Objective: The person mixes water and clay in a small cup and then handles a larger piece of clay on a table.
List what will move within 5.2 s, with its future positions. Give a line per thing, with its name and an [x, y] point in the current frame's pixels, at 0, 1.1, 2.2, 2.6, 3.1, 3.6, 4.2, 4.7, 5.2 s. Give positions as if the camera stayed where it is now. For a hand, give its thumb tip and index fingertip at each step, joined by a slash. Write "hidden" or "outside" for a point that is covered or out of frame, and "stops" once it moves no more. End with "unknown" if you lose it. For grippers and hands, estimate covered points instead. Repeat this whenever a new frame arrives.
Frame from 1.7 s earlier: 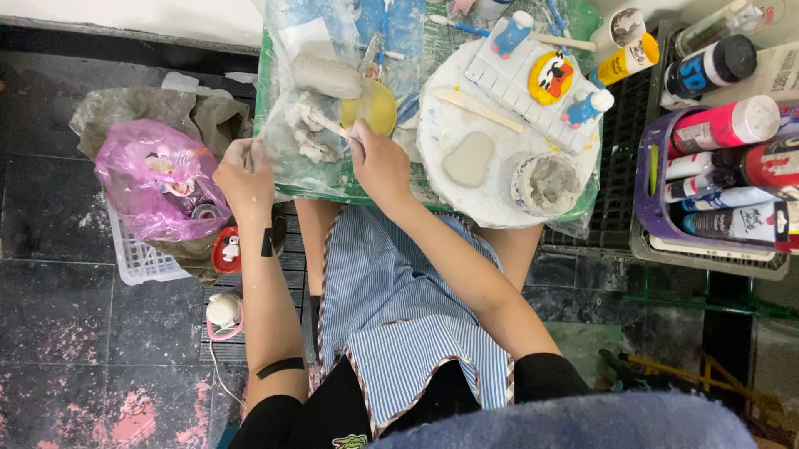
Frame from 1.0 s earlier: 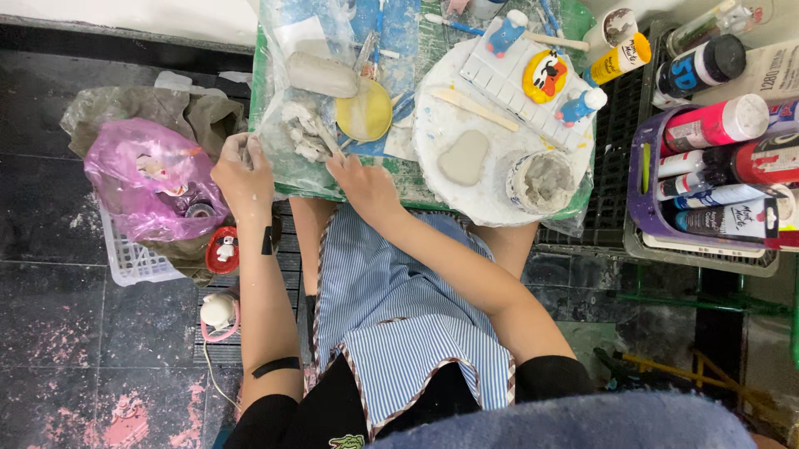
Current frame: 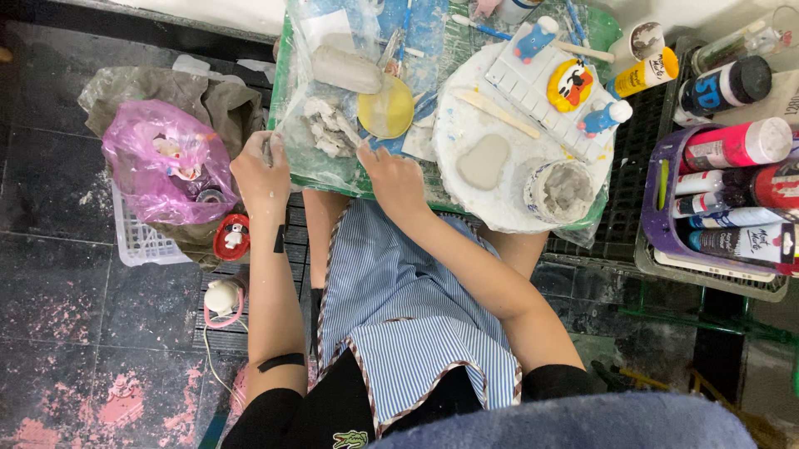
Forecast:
clay-smeared wooden sculpting stick: [348, 132] [640, 214] [627, 203] [624, 224] [623, 238] [607, 234] [605, 230] [597, 227] [593, 223]
small cup of wet clay: [559, 192] [559, 192] [556, 202] [567, 204] [584, 201] [595, 196] [595, 192] [587, 191] [575, 190]
left hand: [276, 134]/[273, 134] [399, 176]/[380, 134] [556, 237]/[564, 160] [574, 236]/[573, 162] [573, 231]/[595, 175] [570, 219]/[612, 175] [581, 225]/[599, 154] [580, 226]/[586, 153] [572, 222]/[571, 153]
right hand: [377, 164]/[367, 146] [688, 234]/[667, 223] [652, 184]/[629, 201] [663, 206]/[630, 218] [664, 237]/[633, 237] [638, 240]/[621, 239] [637, 236]/[621, 238] [629, 235]/[616, 236] [623, 226]/[614, 232]

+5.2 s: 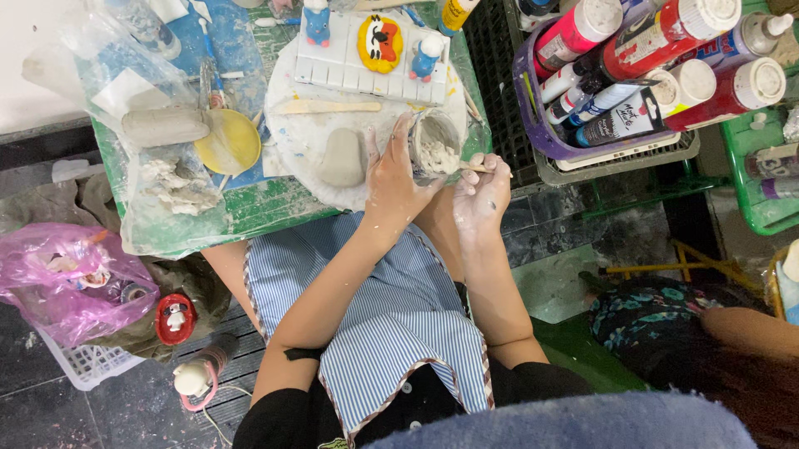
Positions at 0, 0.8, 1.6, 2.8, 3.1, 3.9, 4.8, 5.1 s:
clay-smeared wooden sculpting stick: [472, 166] [459, 165] [451, 166] [225, 198] [213, 220] [211, 209] [225, 230] [233, 233]
small cup of wet clay: [432, 146] [425, 151] [420, 153] [401, 162] stops
left hand: [445, 176]/[404, 116] [437, 182]/[400, 124] [433, 184]/[389, 129] [148, 248]/[106, 241] [134, 239]/[105, 234] [133, 246]/[129, 237] stops
right hand: [498, 157]/[492, 166] [482, 158]/[482, 167] [475, 160]/[476, 168] [246, 190]/[235, 193] [221, 225]/[207, 213] [215, 213]/[222, 208] [239, 230]/[248, 223] [254, 230]/[267, 225]

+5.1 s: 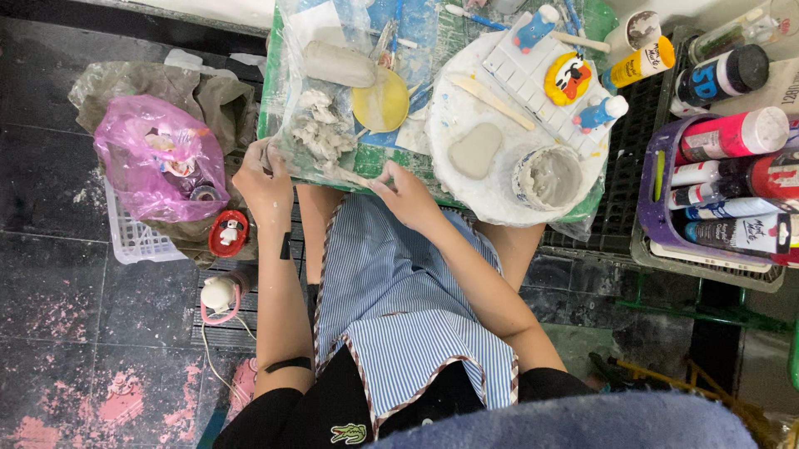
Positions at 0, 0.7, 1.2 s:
clay-smeared wooden sculpting stick: [355, 178] [570, 211] [587, 222]
large gray clay log: [340, 65] [346, 72] [331, 47]
left hand: [273, 146]/[273, 141] [354, 87]/[355, 49] [339, 76]/[323, 28]
right hand: [374, 184]/[385, 184] [576, 225]/[587, 221] [591, 239]/[594, 228]

